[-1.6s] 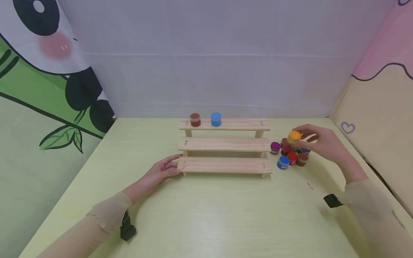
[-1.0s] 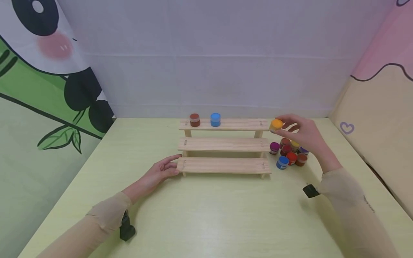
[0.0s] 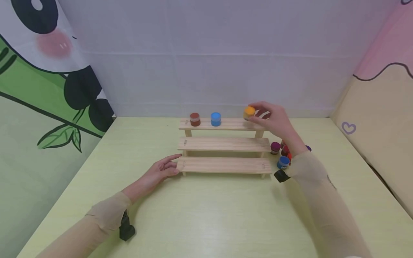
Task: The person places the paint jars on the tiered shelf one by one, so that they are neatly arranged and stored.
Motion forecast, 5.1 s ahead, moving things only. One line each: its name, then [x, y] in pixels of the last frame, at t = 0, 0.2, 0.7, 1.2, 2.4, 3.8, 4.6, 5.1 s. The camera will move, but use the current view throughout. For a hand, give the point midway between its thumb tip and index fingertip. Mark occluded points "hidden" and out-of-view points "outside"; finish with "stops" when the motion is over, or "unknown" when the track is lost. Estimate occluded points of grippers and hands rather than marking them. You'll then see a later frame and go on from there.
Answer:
orange-yellow paint jar: [249, 113] [246, 111] [240, 115] [238, 118] stops
right hand: [242, 112] [239, 111] [234, 114] [232, 118] [232, 118] [233, 118] [263, 111] [281, 121]

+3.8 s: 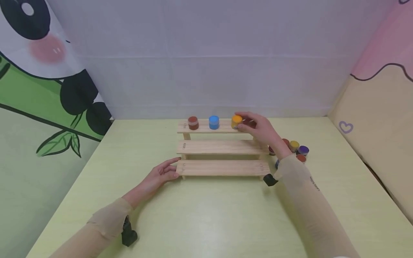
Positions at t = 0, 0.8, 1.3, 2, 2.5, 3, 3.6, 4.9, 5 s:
brown paint jar: [301, 158] [301, 158] [301, 158] [301, 158] [301, 158] [299, 161] [300, 161] [296, 116] [294, 114]
right hand: [231, 121] [260, 114] [279, 124] [293, 148] [293, 157] [291, 161] [294, 159] [290, 113] [288, 112]

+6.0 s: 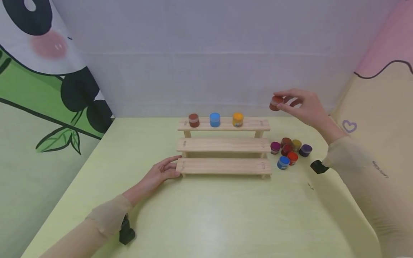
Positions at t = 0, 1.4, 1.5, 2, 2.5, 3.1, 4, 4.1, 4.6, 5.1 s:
brown paint jar: [276, 103] [261, 114] [260, 115] [258, 119] stops
right hand: [269, 100] [255, 112] [255, 113] [253, 116] [252, 118] [252, 119] [252, 120] [252, 120] [252, 120] [255, 116]

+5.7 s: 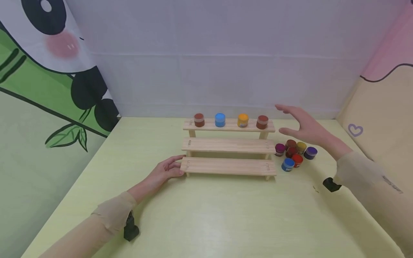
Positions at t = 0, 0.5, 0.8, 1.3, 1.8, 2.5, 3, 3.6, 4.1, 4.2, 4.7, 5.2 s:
dark blue paint jar: [288, 165] [288, 165] [288, 165] [288, 165] [288, 165] [288, 164] [288, 165] [288, 164] [289, 158] [289, 158] [291, 150] [293, 142]
right hand: [270, 118] [276, 128] [277, 136] [279, 147] [278, 153] [279, 161] [280, 162] [281, 162] [282, 158] [282, 157] [286, 149] [288, 142]

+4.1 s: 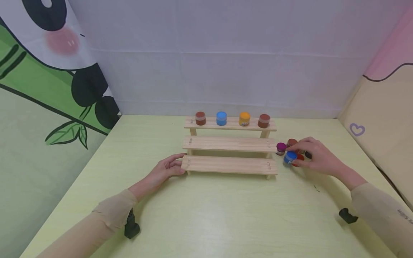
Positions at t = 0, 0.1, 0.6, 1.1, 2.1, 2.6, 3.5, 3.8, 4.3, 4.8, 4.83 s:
dark blue paint jar: [290, 158] [290, 157] [292, 149] [295, 142] [286, 135] [276, 134] [249, 131] [237, 132] [225, 132] [214, 135] [212, 135]
right hand: [283, 157] [284, 156] [287, 148] [289, 141] [280, 134] [270, 134] [243, 131] [232, 132] [218, 132] [207, 134] [206, 134]

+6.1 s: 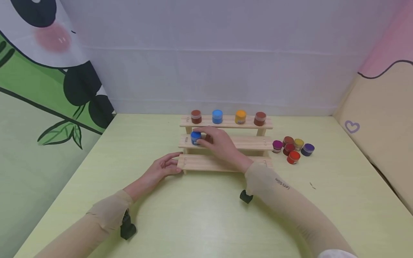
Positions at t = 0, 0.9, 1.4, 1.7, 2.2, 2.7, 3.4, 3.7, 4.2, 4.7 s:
right hand: [190, 136] [190, 136] [194, 136] [199, 136] [209, 131] [225, 122] [254, 123] [265, 126] [271, 133] [271, 138]

